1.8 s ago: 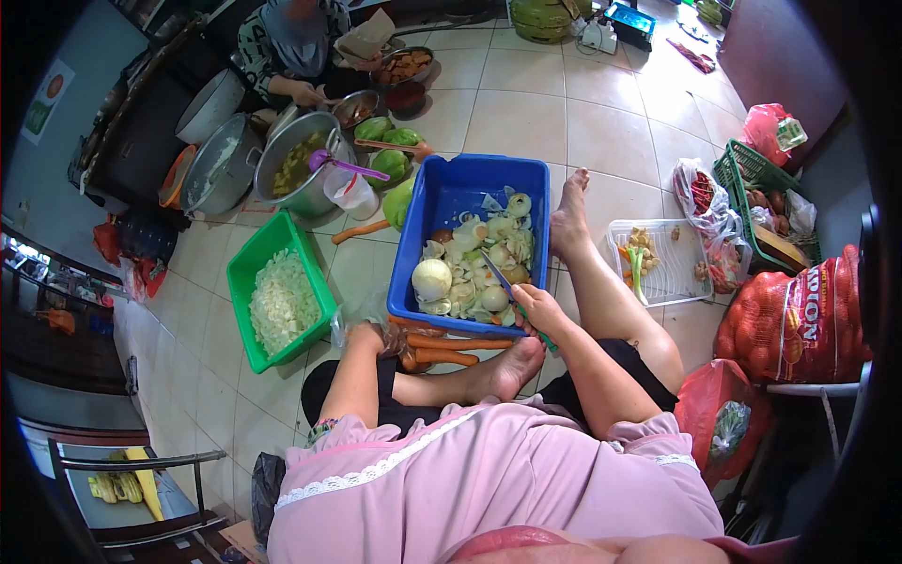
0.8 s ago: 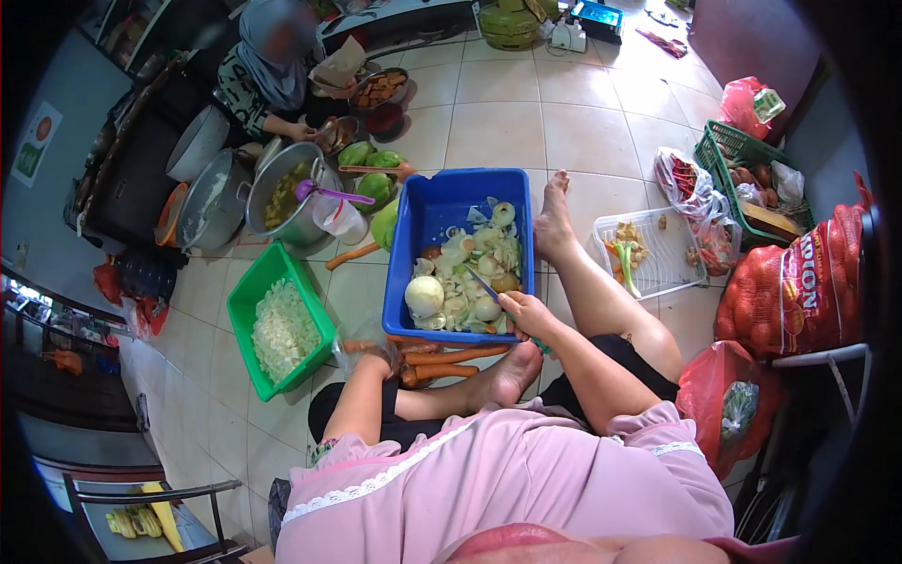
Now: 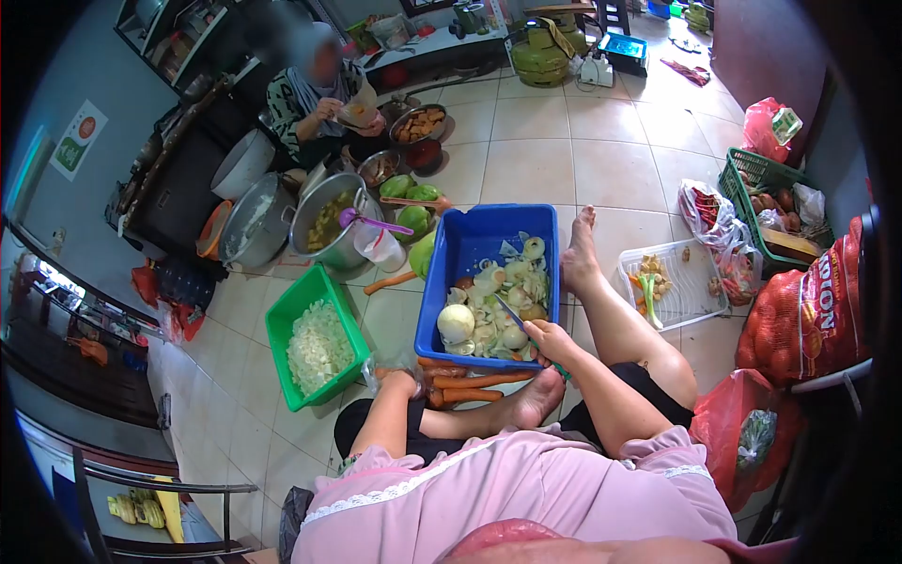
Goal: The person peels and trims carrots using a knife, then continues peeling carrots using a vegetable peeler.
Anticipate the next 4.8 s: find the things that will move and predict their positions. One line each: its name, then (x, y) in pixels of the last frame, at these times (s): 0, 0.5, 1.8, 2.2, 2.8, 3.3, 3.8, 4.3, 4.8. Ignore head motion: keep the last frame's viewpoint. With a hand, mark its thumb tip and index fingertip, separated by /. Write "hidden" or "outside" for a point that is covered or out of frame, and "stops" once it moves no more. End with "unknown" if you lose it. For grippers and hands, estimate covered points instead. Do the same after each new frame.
green-handled knife: (528, 333) (528, 333) (523, 333) (523, 332) (517, 344) (513, 334) (505, 330) (514, 328) (493, 340)
long slender carrot: hidden hidden (493, 386) (484, 401) (483, 370) (486, 348) (486, 349) (449, 329) (465, 332)
medium carrot: hidden hidden (478, 404) (485, 401) (499, 397) stops
left hand: (416, 382)/(407, 369) (389, 373)/(383, 373) (467, 400)/(465, 381) (470, 406)/(459, 383) (480, 385)/(473, 374) (482, 351)/(490, 344) (481, 356)/(486, 347) (427, 306)/(437, 302) (443, 319)/(450, 317)
right hand: (526, 325)/(523, 332) (525, 326)/(523, 335) (523, 332)/(524, 334) (521, 330)/(522, 335) (508, 345)/(507, 355) (516, 337)/(504, 323) (513, 337)/(502, 332) (516, 331)/(511, 315) (505, 358)/(504, 321)

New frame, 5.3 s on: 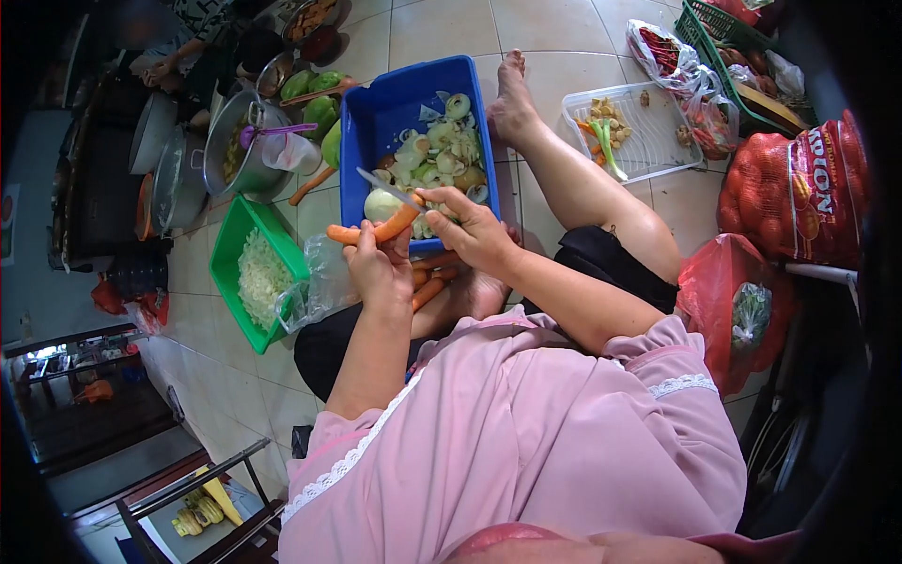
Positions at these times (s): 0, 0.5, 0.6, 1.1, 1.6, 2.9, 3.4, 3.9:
green-handled knife: (414, 204) (432, 238) (446, 228) (465, 229) (411, 230) (399, 237) (404, 249) (427, 211)
long slender carrot: (378, 230) (401, 223) (367, 216) hidden hidden hidden hidden hidden
medium carrot: (427, 292) (427, 292) (427, 292) (422, 294) (388, 279) (393, 258) (395, 267) (418, 287)
left hand: (363, 220)/(366, 224) (397, 214)/(368, 192) (376, 212)/(353, 186) (414, 292)/(401, 278) (386, 281)/(396, 265) (389, 256)/(400, 250) (382, 261)/(400, 260) (409, 294)/(418, 281)
right hand: (428, 217)/(421, 185) (433, 226)/(428, 237) (438, 212)/(437, 220) (446, 208)/(445, 210) (422, 236)/(410, 224) (424, 247)/(404, 226) (428, 255)/(402, 236) (442, 221)/(426, 202)

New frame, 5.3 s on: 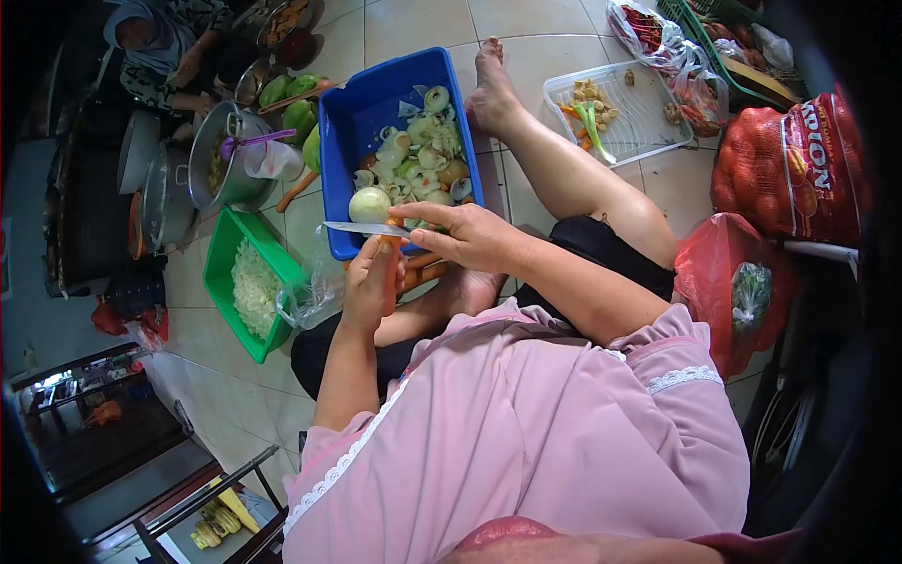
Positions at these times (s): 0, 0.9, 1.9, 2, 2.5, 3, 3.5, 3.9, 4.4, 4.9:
green-handled knife: (392, 231) (418, 197) (386, 252) (384, 254) (411, 205) (438, 250) (416, 227) (423, 233) (440, 215) (446, 214)
thick tapered carrot: hidden hidden (377, 257) (377, 256) (409, 304) (363, 242) (363, 252) (371, 280) (340, 293) (368, 283)
left hand: (386, 243)/(403, 236) (396, 287)/(392, 268) (380, 248)/(395, 244) (380, 248)/(395, 249) (414, 318)/(418, 297) (345, 250)/(343, 247) (362, 257)/(350, 251) (381, 286)/(367, 266) (351, 300)/(342, 284) (371, 286)/(365, 272)
right hand: (413, 240)/(398, 215) (429, 202)/(430, 196) (406, 262)/(392, 232) (406, 262)/(391, 234) (428, 211)/(420, 200) (409, 225)/(398, 213) (415, 216)/(407, 216) (420, 223)/(416, 227) (429, 203)/(430, 211) (434, 210)/(437, 204)

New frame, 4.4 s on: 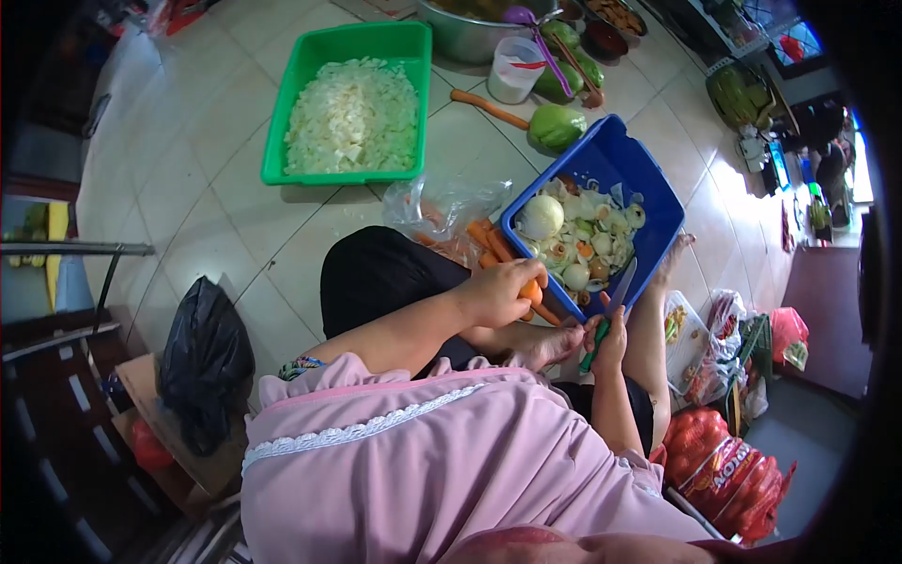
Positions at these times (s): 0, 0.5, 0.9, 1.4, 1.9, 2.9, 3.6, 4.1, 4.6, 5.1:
green-handled knife: (610, 313) (599, 308) (648, 384) (569, 504) (552, 494) hidden hidden hidden hidden hidden
wooden-handled vegetable peeler: hidden hidden hidden (605, 442) (605, 442) hidden (617, 296) (567, 306) (654, 321) (662, 320)
thick tapered carrot: (521, 282) (525, 289) (515, 290) (494, 257) (489, 252) (497, 278) (473, 202) (481, 221) (580, 279) (608, 275)
left hand: (527, 301)/(537, 282) (522, 294)/(533, 280) (510, 290)/(523, 278) (503, 251)/(507, 242) (496, 251)/(500, 234) (506, 294)/(499, 278) (465, 175)/(495, 186) (475, 193)/(491, 207) (584, 255)/(596, 270) (614, 255)/(619, 268)
right hand: (622, 305)/(599, 295) (604, 301)/(598, 292) (635, 389)/(657, 379) (552, 510)/(567, 508) (533, 503)/(550, 502) (581, 440)/(579, 435) (605, 315)/(608, 317) (560, 324)/(568, 326) (644, 331)/(631, 332) (642, 331)/(643, 326)

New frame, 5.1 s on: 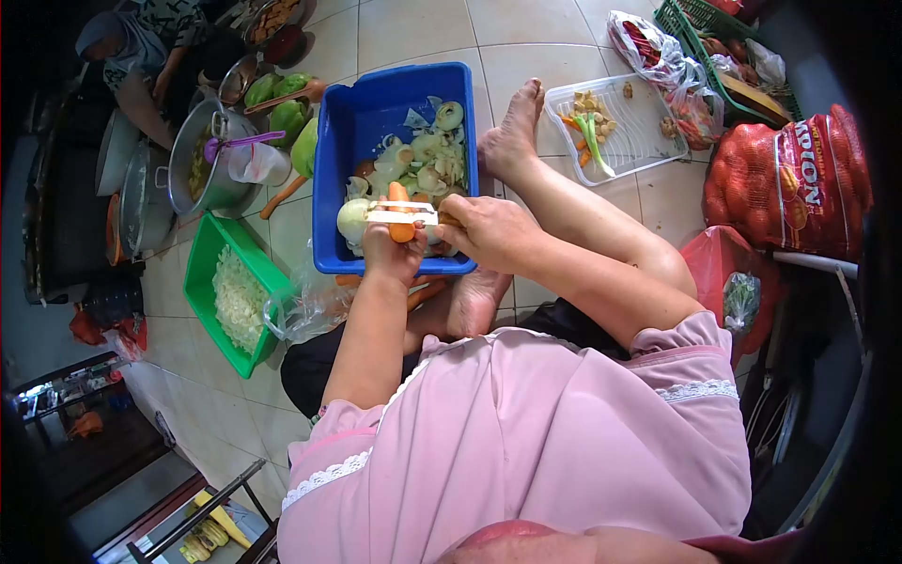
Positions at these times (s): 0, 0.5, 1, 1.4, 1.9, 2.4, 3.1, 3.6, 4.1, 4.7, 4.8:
wooden-handled vegetable peeler: (417, 214) (405, 235) (403, 238) (424, 204) (413, 214) (416, 218) (411, 218) (432, 187) (416, 209) (402, 232) (412, 217)
thick tapered carrot: (400, 213) (392, 218) (391, 219) (403, 231) (402, 230) (392, 228) (398, 224) (409, 231) (398, 225) stops
left hand: (380, 200)/(403, 194) (373, 205)/(393, 198) (372, 205)/(392, 200) (387, 210)/(409, 208) (391, 215)/(414, 212) (374, 213)/(397, 211) (382, 210)/(403, 208) (388, 210)/(411, 209) (378, 206)/(401, 206) stops
right hand: (439, 232)/(453, 215) (430, 250)/(445, 235) (430, 250)/(441, 234) (438, 218)/(455, 209) (435, 227)/(448, 214) (433, 228)/(448, 219) (434, 233)/(448, 219) (447, 205)/(464, 198) (433, 230)/(450, 216) stops

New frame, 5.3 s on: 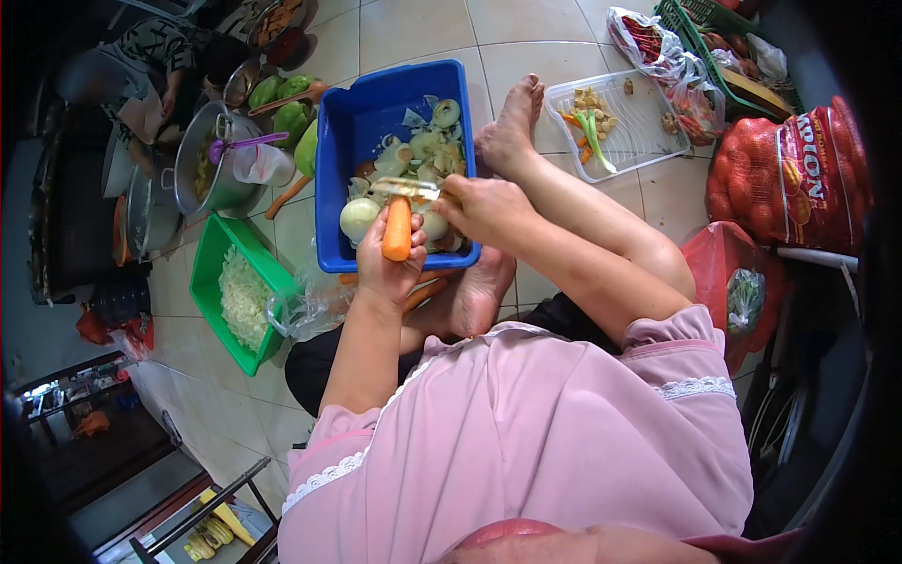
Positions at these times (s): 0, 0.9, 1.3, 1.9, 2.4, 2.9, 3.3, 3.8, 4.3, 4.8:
wooden-handled vegetable peeler: (420, 190) (401, 229) (407, 219) (407, 207) (423, 183) (414, 198) (412, 199) (398, 229) (407, 209) (425, 182)
right hand: (438, 207)/(455, 198) (424, 240)/(441, 227) (430, 229)/(448, 217) (431, 221)/(446, 208) (442, 196)/(461, 189) (432, 221)/(448, 209) (433, 216)/(448, 204) (426, 238)/(438, 223) (430, 225)/(444, 212) (443, 198)/(463, 194)

